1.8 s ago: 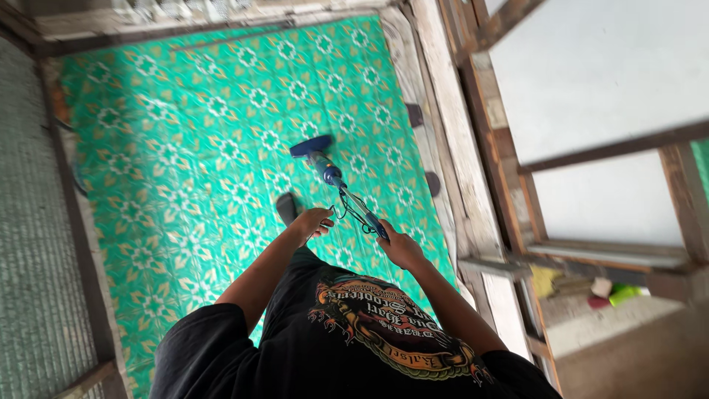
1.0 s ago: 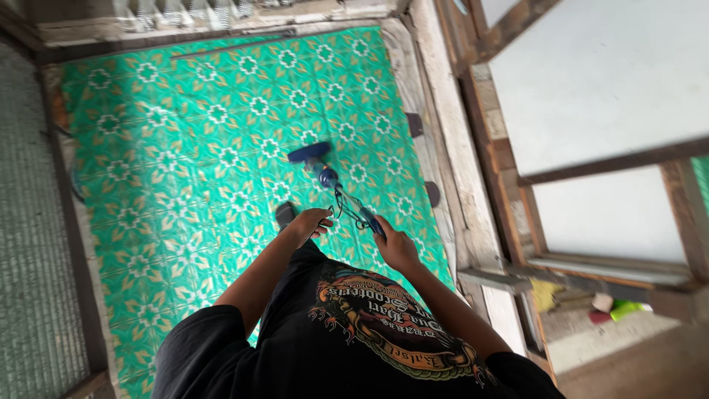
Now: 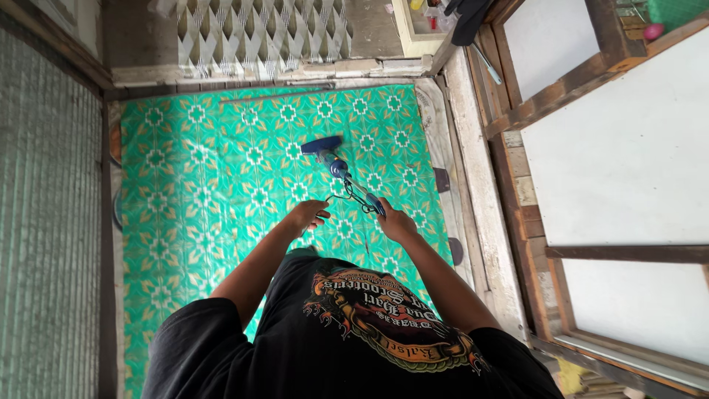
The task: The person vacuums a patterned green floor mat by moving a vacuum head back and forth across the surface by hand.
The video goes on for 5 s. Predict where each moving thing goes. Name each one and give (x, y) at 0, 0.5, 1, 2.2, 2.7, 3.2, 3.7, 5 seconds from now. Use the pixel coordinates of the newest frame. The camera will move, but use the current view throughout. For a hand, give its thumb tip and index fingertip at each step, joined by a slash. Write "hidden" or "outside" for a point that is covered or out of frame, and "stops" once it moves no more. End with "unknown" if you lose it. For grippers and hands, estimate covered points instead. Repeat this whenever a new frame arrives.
blue stick vacuum cleaner: (339, 168) (341, 223) (351, 283) (330, 354) (334, 343) (348, 342) (357, 297) (359, 225)
black power cord: (336, 197) (331, 256) (334, 316) (317, 392) (320, 387) (335, 394) (350, 342) (355, 275)
left hand: (324, 204)/(327, 207) (312, 270)/(318, 270) (318, 326)/(322, 324) (300, 398)/outside outside outside (330, 362)/(335, 362) (344, 292)/(347, 292)
right hand: (379, 216)/(382, 197) (383, 269)/(387, 249) (396, 335)/(400, 310) outside outside outside/(400, 396) (408, 363)/(412, 338) (384, 282)/(393, 255)

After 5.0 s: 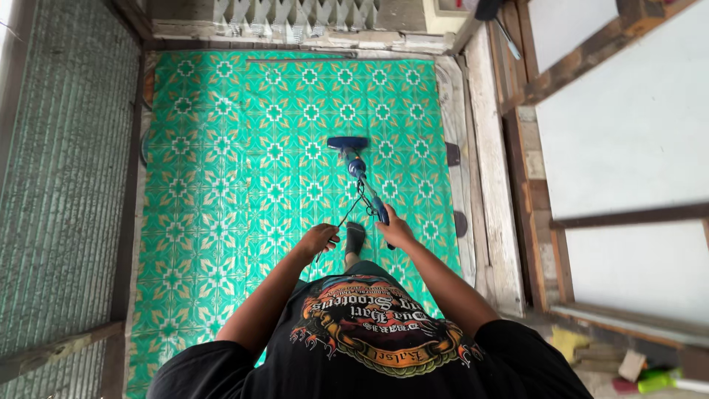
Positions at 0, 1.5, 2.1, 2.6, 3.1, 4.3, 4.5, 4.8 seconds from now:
blue stick vacuum cleaner: (357, 167) (363, 264) (359, 192) (373, 132) (372, 101) (369, 117) (369, 138) (367, 174)
black power cord: (348, 214) (365, 306) (366, 229) (385, 210) (385, 138) (382, 204) (379, 229) (362, 267)
left hand: (336, 227)/(339, 230) (360, 359)/(388, 336) (364, 271)/(383, 247) (359, 212)/(355, 199) (359, 176)/(352, 176) (359, 187)/(361, 171) (362, 210)/(371, 187) (370, 243)/(389, 217)
right hand: (375, 223)/(386, 200) (379, 376)/(386, 376) (384, 279)/(393, 253) (398, 191)/(404, 168) (395, 161)/(399, 138) (397, 185)/(401, 162) (392, 212)/(399, 188) (382, 251)/(395, 231)

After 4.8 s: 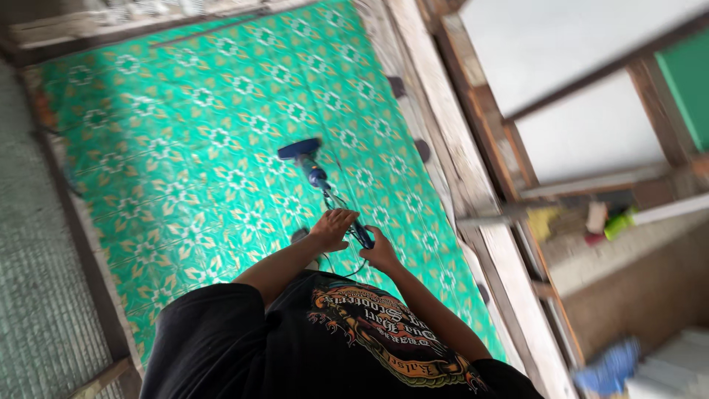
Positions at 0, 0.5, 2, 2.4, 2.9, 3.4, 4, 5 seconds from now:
blue stick vacuum cleaner: (318, 177) (347, 221) (293, 108) (272, 76) (255, 57) (262, 66) (285, 128) (319, 177)
black power cord: (346, 274) (379, 334) (324, 201) (329, 183) (319, 165) (292, 159) (300, 210) (339, 247)
left hand: (345, 245)/(356, 213) (387, 299)/(391, 287) (328, 160)/(342, 156) (311, 132)/(325, 124) (296, 112)/(309, 105) (296, 113)/(309, 109) (320, 186)/(332, 181) (352, 238)/(364, 232)
right hand: (360, 252)/(366, 226) (389, 316)/(399, 297) (335, 177)/(342, 178) (316, 147)/(324, 148) (303, 128)/(311, 129) (299, 131)/(307, 131) (321, 199)/(329, 203) (357, 252)/(363, 254)

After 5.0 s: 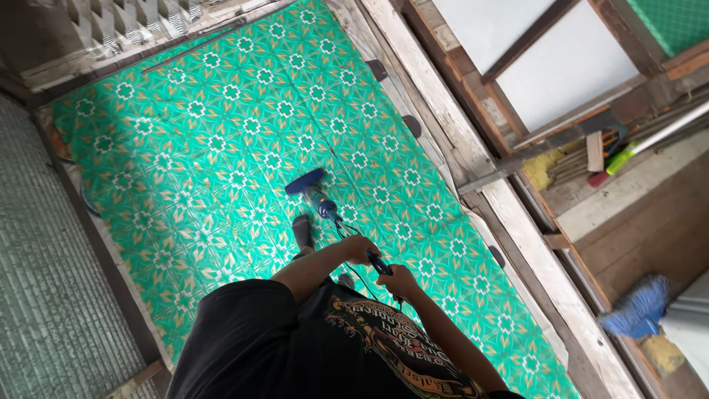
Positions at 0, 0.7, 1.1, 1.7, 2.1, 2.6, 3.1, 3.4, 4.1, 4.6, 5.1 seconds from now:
blue stick vacuum cleaner: (327, 208) (288, 152) (284, 108) (258, 69) (247, 53) (281, 85) (303, 131) (307, 151) (319, 178) (297, 129) (272, 71)
black power cord: (359, 277) (325, 224) (313, 143) (283, 109) (275, 100) (297, 132) (313, 174) (316, 187) (334, 204) (306, 170) (284, 133)
left hand: (370, 266)/(382, 257) (338, 199)/(341, 182) (308, 162)/(307, 161) (292, 117)/(310, 133) (294, 110)/(304, 124) (300, 159)/(308, 161) (308, 201)/(318, 203) (308, 208)/(317, 212) (324, 210)/(332, 216) (300, 192)/(308, 193) (286, 164)/(289, 169)
right hand: (378, 280)/(385, 281) (339, 207)/(347, 210) (325, 158)/(334, 161) (294, 120)/(303, 129) (277, 106)/(293, 109) (324, 124)/(319, 107) (349, 166)/(343, 150) (357, 186)/(352, 171) (374, 218)/(368, 202) (348, 171)/(343, 157) (318, 116)/(314, 103)

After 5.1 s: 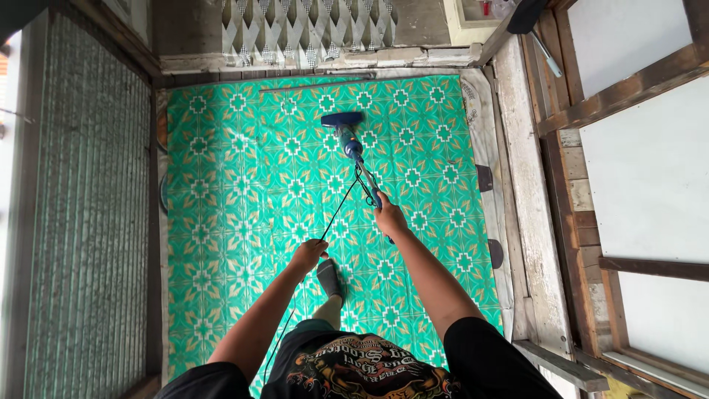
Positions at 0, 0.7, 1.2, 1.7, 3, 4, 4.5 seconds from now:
blue stick vacuum cleaner: (353, 149) (359, 193) (356, 240) (356, 195) (352, 200) (343, 195) (341, 163)
black power cord: (338, 208) (348, 238) (349, 265) (349, 237) (352, 238) (351, 235) (342, 214)
left hand: (326, 242)/(326, 245) (328, 255)/(335, 258) (331, 266)/(335, 274) (332, 251)/(337, 254) (340, 242)/(347, 248) (339, 254)/(345, 258) (337, 243)/(341, 245)
right hand: (378, 210)/(380, 192) (383, 258)/(386, 239) (390, 310)/(392, 287) (389, 265)/(392, 244) (386, 272)/(388, 249) (400, 262)/(395, 239) (394, 216)/(388, 194)

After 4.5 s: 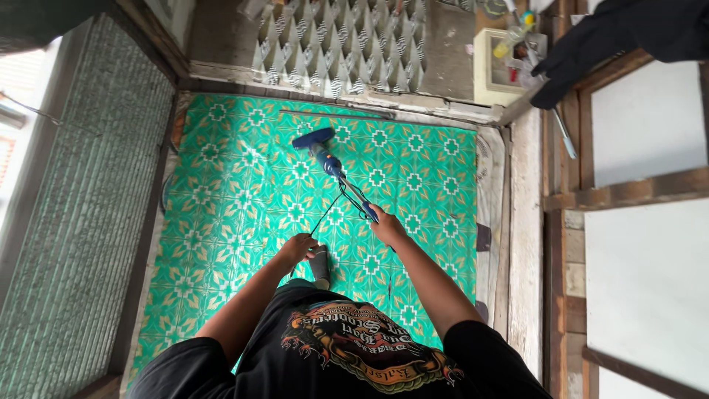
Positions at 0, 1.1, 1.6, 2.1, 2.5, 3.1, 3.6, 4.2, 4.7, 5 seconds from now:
blue stick vacuum cleaner: (332, 166) (331, 235) (332, 222) (338, 178) (339, 167) (335, 202) (335, 246) (336, 234) (339, 200) (342, 190)
black power cord: (325, 214) (340, 264) (329, 259) (333, 220) (333, 213) (337, 240) (341, 275) (335, 270) (334, 237) (338, 223)
left hand: (314, 240)/(318, 243) (327, 259)/(335, 267) (315, 266)/(323, 268) (317, 243)/(322, 245) (319, 237)/(325, 242) (324, 249)/(330, 253) (329, 273)/(336, 278) (320, 270)/(327, 276) (317, 246)/(324, 250) (318, 236)/(325, 238)
right hand: (372, 225)/(372, 204) (375, 308)/(375, 282) (370, 300)/(371, 276) (377, 238)/(377, 218) (373, 227)/(373, 207) (374, 271)/(375, 248) (381, 326)/(382, 298) (373, 316)/(375, 289) (376, 271)/(379, 247) (380, 254)/(382, 232)

